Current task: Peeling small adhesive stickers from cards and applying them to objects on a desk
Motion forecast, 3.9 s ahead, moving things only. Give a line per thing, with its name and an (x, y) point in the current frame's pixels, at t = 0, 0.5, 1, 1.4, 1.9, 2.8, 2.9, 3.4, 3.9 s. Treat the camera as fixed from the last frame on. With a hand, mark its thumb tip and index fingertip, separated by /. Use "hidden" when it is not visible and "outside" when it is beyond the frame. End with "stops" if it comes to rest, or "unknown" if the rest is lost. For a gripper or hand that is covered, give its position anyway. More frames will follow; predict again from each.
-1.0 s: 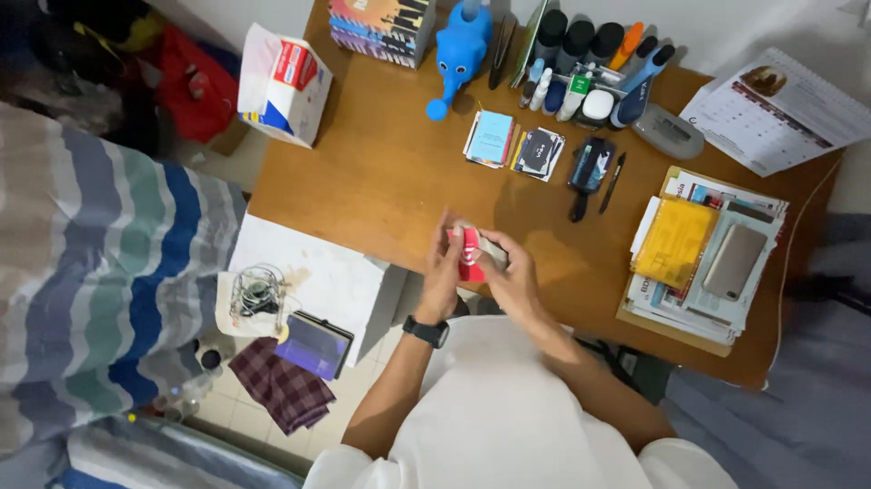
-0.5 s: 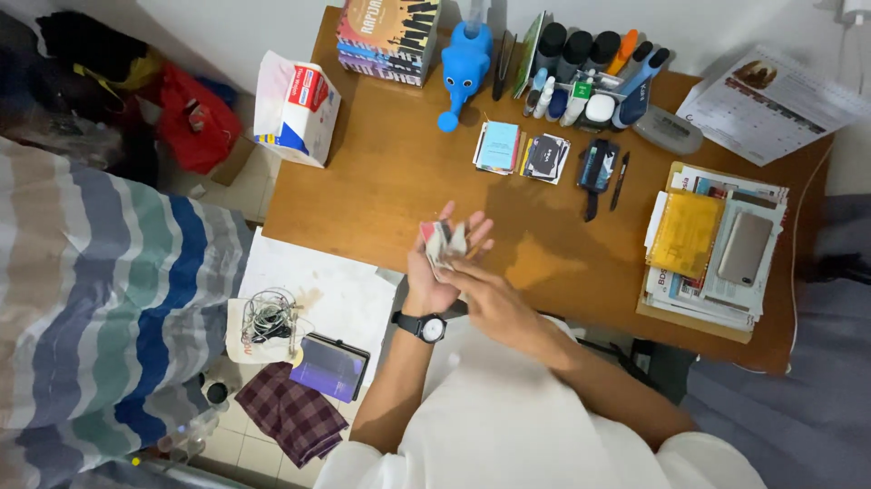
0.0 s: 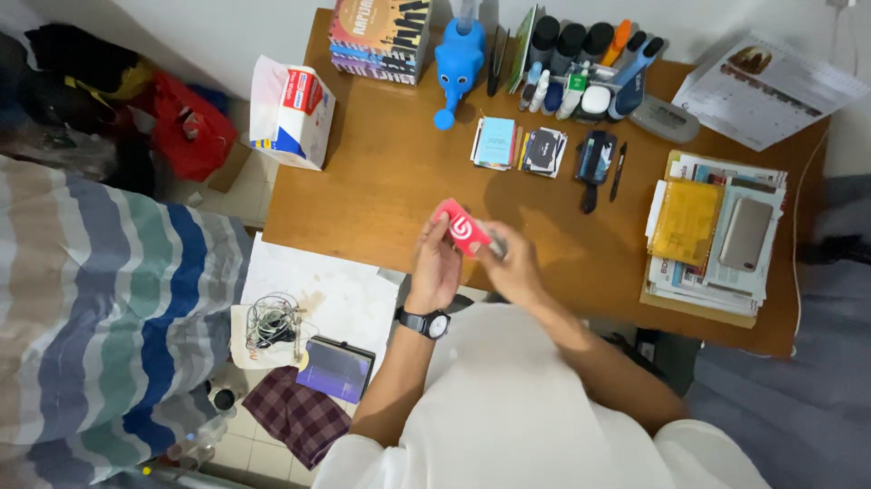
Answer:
red card with white logo: (461, 227) (435, 224) (442, 231) (432, 219) (497, 193) (548, 140) stops
crumpled white tissue: (497, 249) (449, 214) (489, 255) (451, 239) (502, 257) stops
left hand: (445, 216)/(446, 212) (449, 219)/(445, 216) (427, 224)/(429, 223) (432, 225)/(435, 223) (488, 186)/(488, 183) (542, 157)/(539, 146) (542, 160)/(536, 150) (543, 157)/(537, 145) (532, 162)/(530, 151)
right hand: (468, 248)/(475, 227) (481, 248)/(452, 230) (475, 230)/(486, 226) (468, 246)/(452, 235) (529, 204)/(526, 197) (552, 166)/(555, 158) (551, 166)/(555, 155) (547, 164)/(554, 152) (548, 179)/(549, 169)

